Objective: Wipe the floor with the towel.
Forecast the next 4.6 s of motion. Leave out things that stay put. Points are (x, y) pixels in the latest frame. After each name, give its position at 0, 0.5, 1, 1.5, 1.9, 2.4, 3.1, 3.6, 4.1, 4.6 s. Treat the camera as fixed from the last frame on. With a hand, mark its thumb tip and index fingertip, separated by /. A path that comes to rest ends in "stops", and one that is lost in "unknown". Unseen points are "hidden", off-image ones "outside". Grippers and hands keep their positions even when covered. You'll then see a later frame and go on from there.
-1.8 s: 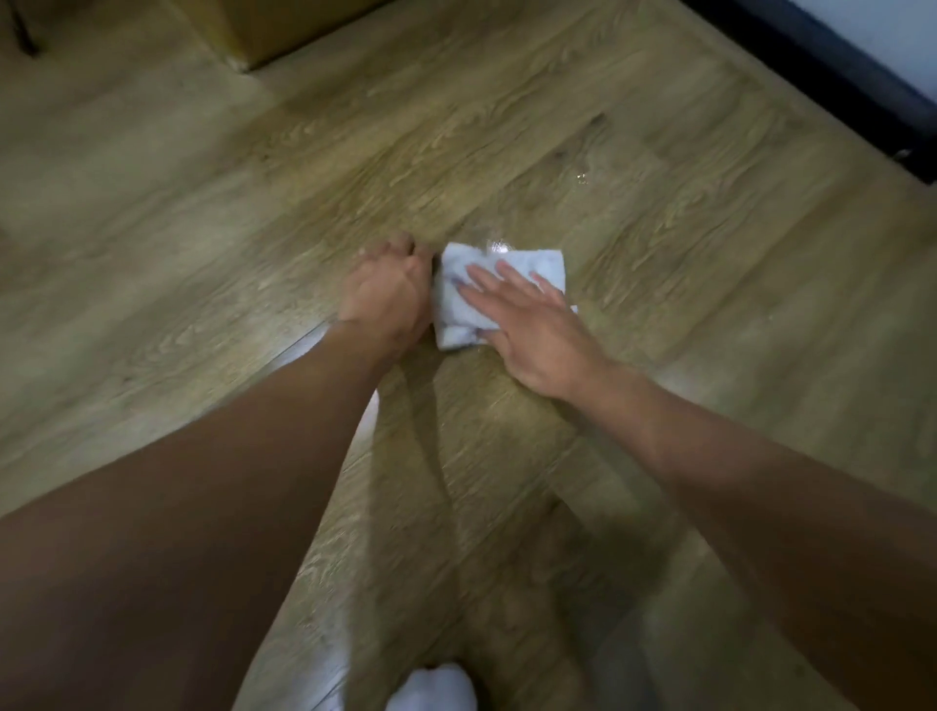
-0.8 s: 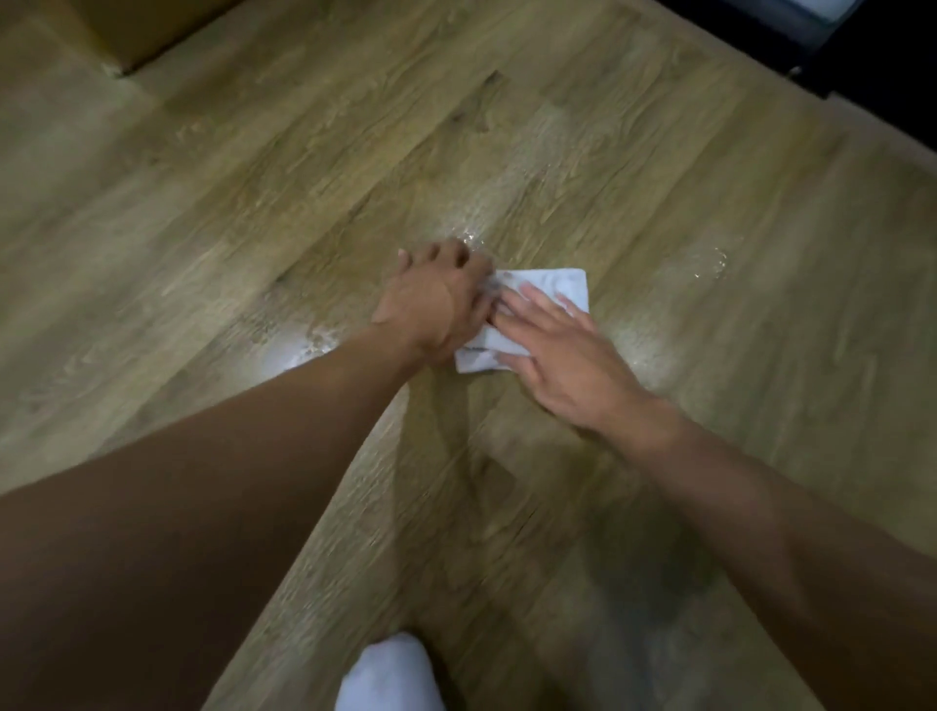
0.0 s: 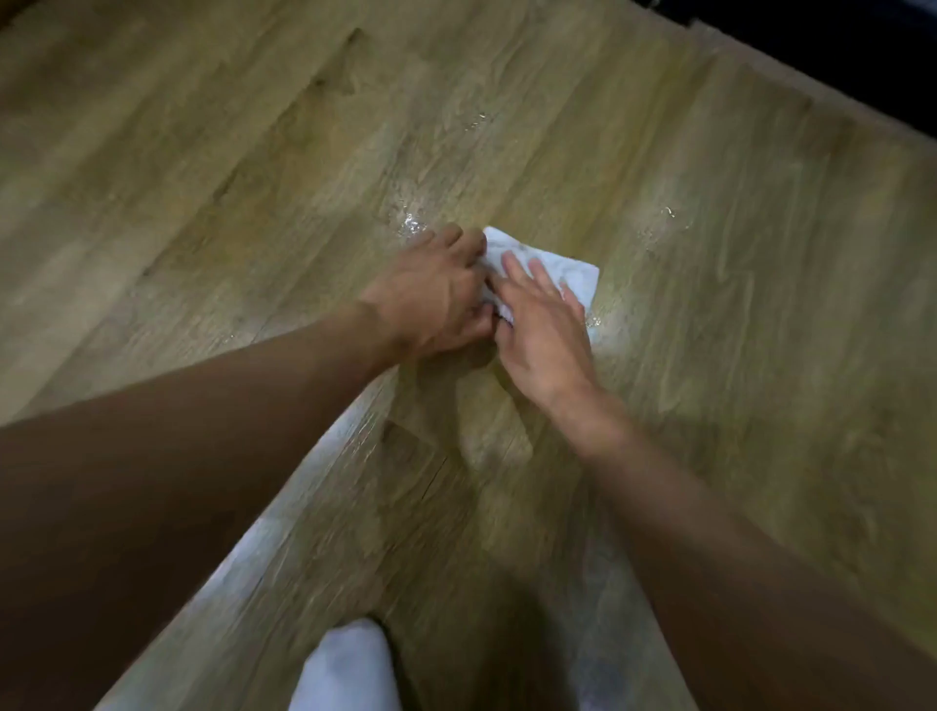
white towel: (533, 286) (589, 309) (602, 322) (633, 347) (675, 404) (697, 409) (770, 407) (853, 507) (896, 567) (930, 619)
left hand: (493, 297)/(469, 274) (539, 301)/(535, 279) (566, 320)/(567, 294) (577, 341)/(583, 321) (628, 379)/(632, 355) (649, 392)/(664, 369) (735, 421)/(729, 409) (826, 490)/(843, 467) (818, 488)/(836, 464) (848, 540)/(860, 523)
right hand: (499, 312)/(482, 262) (555, 325)/(554, 280) (571, 322)/(571, 283) (611, 351)/(601, 310) (652, 418)/(656, 366) (688, 430)/(691, 376) (757, 443)/(755, 388) (791, 485)/(838, 451) (857, 546)/(885, 505) (887, 597)/(921, 555)

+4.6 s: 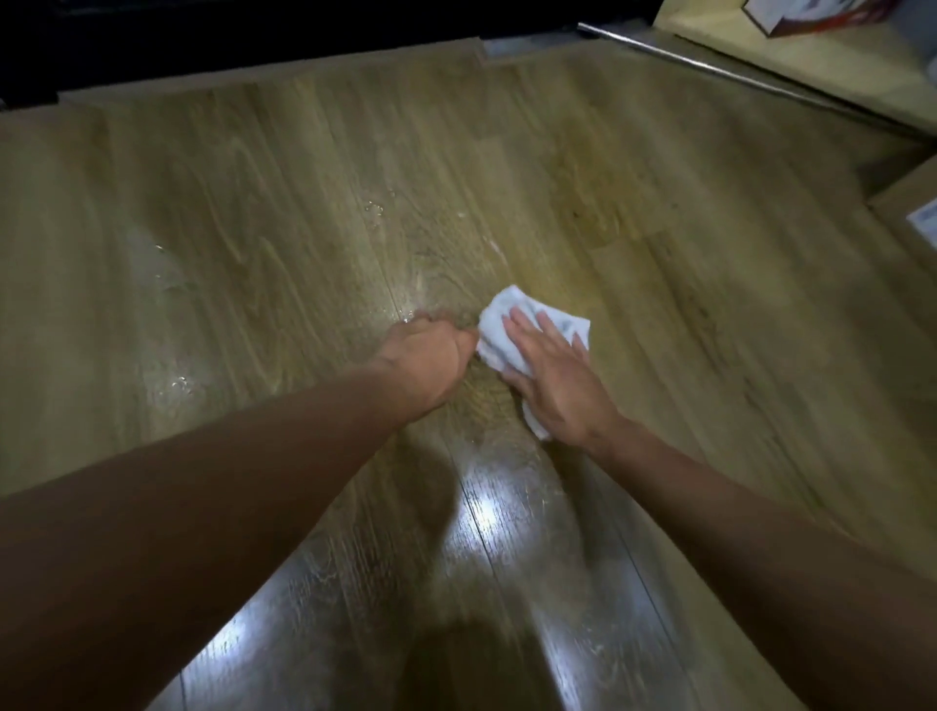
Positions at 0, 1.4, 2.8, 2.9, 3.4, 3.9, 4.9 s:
white towel: (534, 349) (684, 344) (576, 383) (589, 421) (581, 467) (540, 496) (391, 519)
left hand: (456, 351)/(465, 331) (526, 389)/(527, 315) (478, 430)/(464, 358) (487, 454)/(478, 380) (484, 489)/(481, 408) (439, 586)/(425, 520) (324, 594)/(308, 516)
right hand: (505, 361)/(503, 317) (664, 347)/(660, 319) (554, 403)/(548, 355) (584, 452)/(569, 408) (576, 496)/(558, 449) (500, 529)/(506, 463) (346, 509)/(391, 474)

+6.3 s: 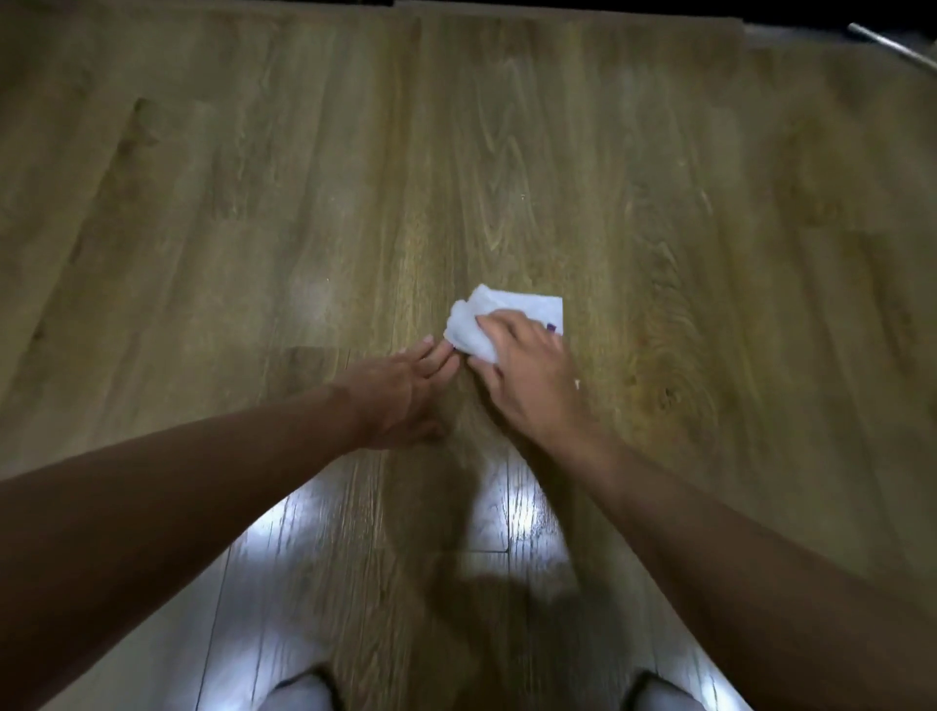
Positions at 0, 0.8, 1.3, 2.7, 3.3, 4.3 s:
white towel: (507, 330) (500, 316) (397, 356) (114, 367) (86, 379) (19, 334)
left hand: (446, 422)/(459, 346) (358, 380)/(360, 353) (292, 369)/(303, 320) (44, 383)/(60, 369) outside outside
right hand: (483, 356)/(489, 321) (505, 328)/(501, 280) (391, 356)/(401, 323) (96, 389)/(79, 332) (110, 408)/(34, 367) (14, 370)/outside

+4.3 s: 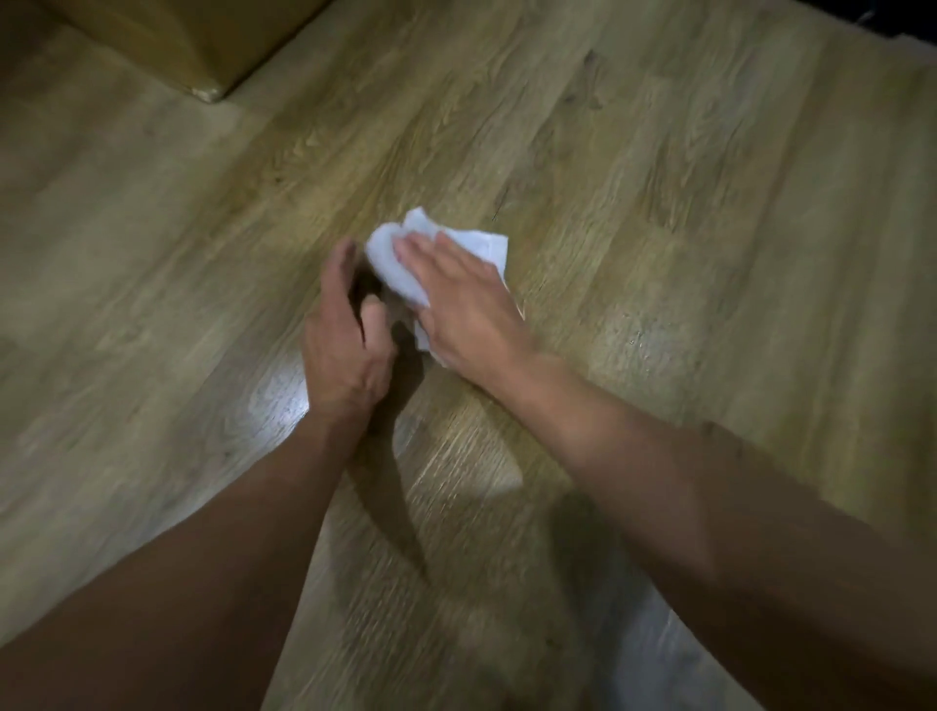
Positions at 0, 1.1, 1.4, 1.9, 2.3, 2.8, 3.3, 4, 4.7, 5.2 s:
white towel: (442, 274) (413, 476) (450, 417) (532, 424) (735, 496) outside outside outside outside outside
left hand: (367, 297)/(348, 236) (292, 406)/(324, 359) (407, 461)/(413, 392) (496, 432)/(489, 393) (731, 500)/(732, 446) outside/(929, 587) outside outside outside outside
right hand: (420, 307)/(402, 234) (421, 523)/(376, 460) (425, 457)/(404, 412) (506, 459)/(483, 418) (715, 529)/(713, 457) (929, 647)/outside outside outside outside outside

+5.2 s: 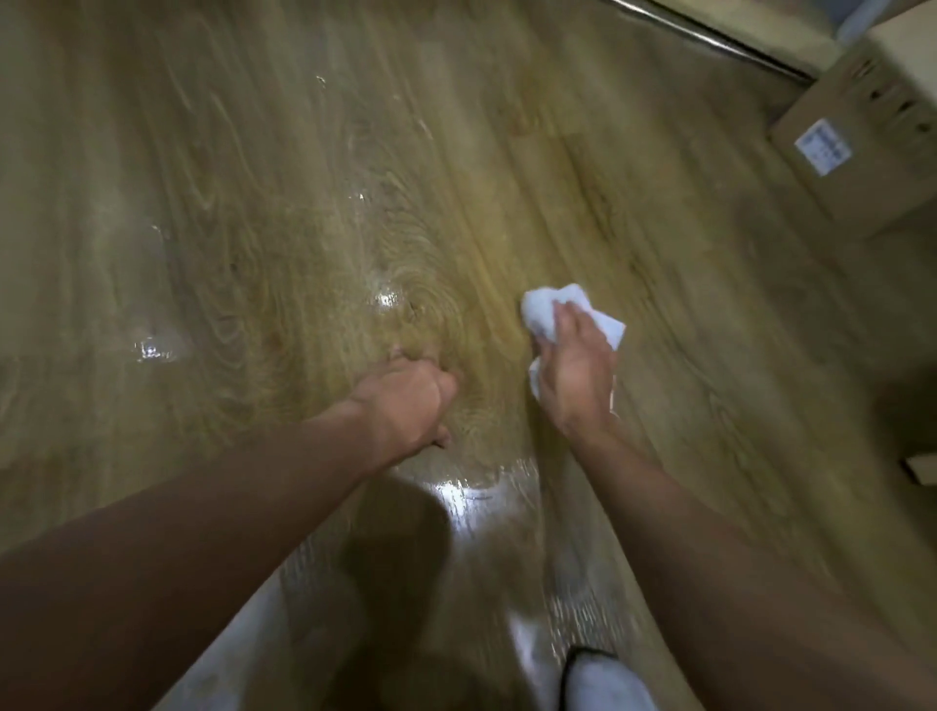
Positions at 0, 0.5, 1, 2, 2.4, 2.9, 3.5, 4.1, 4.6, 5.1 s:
white towel: (571, 336) (563, 337) (471, 376) (171, 444) (96, 565) outside outside outside outside outside
left hand: (452, 441)/(447, 386) (434, 432)/(450, 374) (335, 405)/(345, 369) outside outside outside outside outside outside outside
right hand: (543, 350)/(558, 308) (543, 353)/(551, 309) (446, 404)/(449, 352) (159, 487)/(133, 417) (126, 588)/(62, 560) outside outside outside outside outside

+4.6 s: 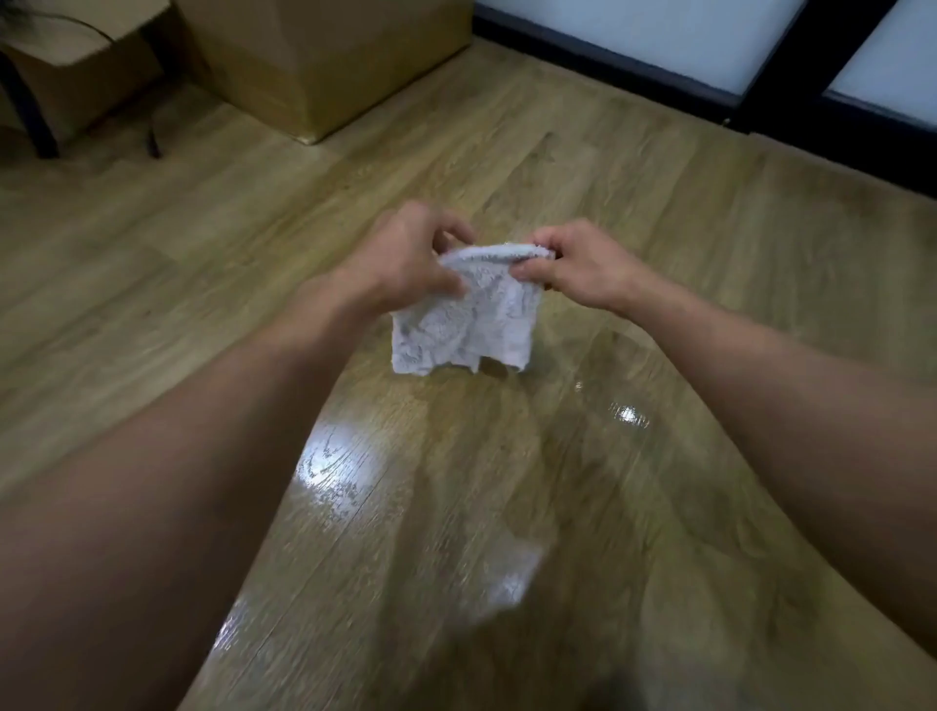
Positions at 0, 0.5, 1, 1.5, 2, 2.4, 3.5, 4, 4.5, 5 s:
white towel: (468, 311) (552, 328) (589, 405) (570, 398) (512, 415) (545, 451) (698, 569) (716, 570) (757, 627) (832, 645)
left hand: (462, 289)/(478, 255) (498, 376)/(504, 315) (555, 416)/(557, 407) (523, 390)/(523, 378) (499, 392)/(498, 384) (475, 383)/(487, 376) (620, 418)/(620, 397) (641, 489)/(640, 414) (712, 484)/(727, 463) (753, 598)/(744, 500)
right hand: (514, 273)/(519, 275) (565, 364)/(556, 355) (643, 439)/(637, 436) (525, 429)/(519, 392) (510, 440)/(509, 422) (532, 485)/(510, 430) (698, 607)/(676, 549) (707, 590)/(683, 520) (750, 644)/(720, 579) (814, 649)/(792, 585)

